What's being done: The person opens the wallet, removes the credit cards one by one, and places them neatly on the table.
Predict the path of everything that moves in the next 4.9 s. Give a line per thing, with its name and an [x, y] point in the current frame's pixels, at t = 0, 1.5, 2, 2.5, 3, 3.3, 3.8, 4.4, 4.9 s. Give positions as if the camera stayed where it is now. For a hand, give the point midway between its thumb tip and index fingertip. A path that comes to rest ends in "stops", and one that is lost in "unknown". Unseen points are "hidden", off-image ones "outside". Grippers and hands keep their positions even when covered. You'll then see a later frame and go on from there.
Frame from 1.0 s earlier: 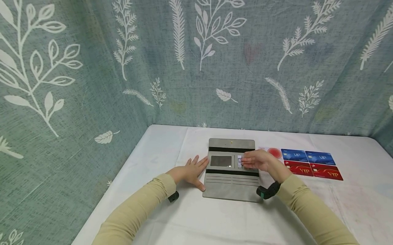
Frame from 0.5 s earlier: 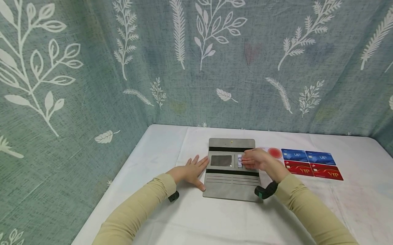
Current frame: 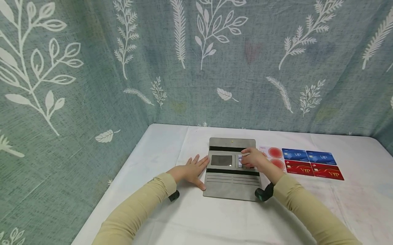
pale lavender VIP card: [241, 161] [242, 163] [243, 162] [244, 162] [244, 162] [244, 162] [247, 161] [257, 163] [268, 169]
right hand: [233, 157] [234, 156] [239, 157] [241, 157] [241, 157] [240, 158] [244, 158] [258, 160] [269, 165]

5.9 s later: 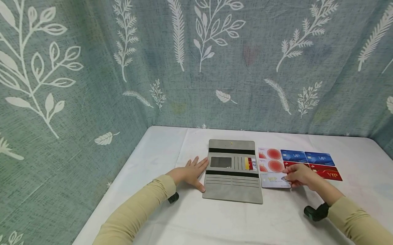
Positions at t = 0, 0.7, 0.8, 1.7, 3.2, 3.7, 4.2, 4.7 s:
right hand: [276, 176] [275, 178] [274, 179] [273, 181] [252, 160] [243, 158] [240, 159] [238, 159]

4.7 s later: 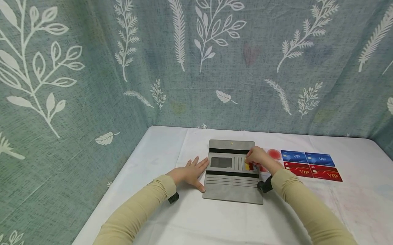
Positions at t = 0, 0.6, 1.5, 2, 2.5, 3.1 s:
yellow VIP card: [247, 165] [247, 165] [248, 165] [250, 164] [252, 164] [258, 164]
right hand: [238, 160] [239, 159] [243, 157] [246, 158] [249, 161] [260, 159]

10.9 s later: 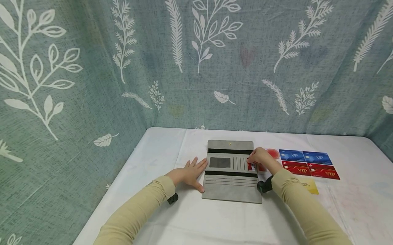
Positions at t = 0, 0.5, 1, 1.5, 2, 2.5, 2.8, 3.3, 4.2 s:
red VIP card: [249, 165] [250, 165] [250, 165] [252, 164] [253, 164] [257, 164] [259, 165] [263, 165] [283, 166]
right hand: [241, 161] [242, 159] [243, 157] [247, 160] [251, 159] [254, 160] [257, 160] [264, 161] [285, 161]

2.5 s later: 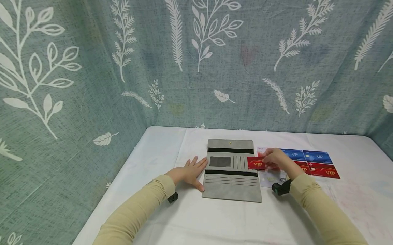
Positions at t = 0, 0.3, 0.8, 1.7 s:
red VIP card: [257, 163] [259, 164] [263, 164] [283, 165]
right hand: [254, 159] [257, 159] [264, 160] [285, 161]

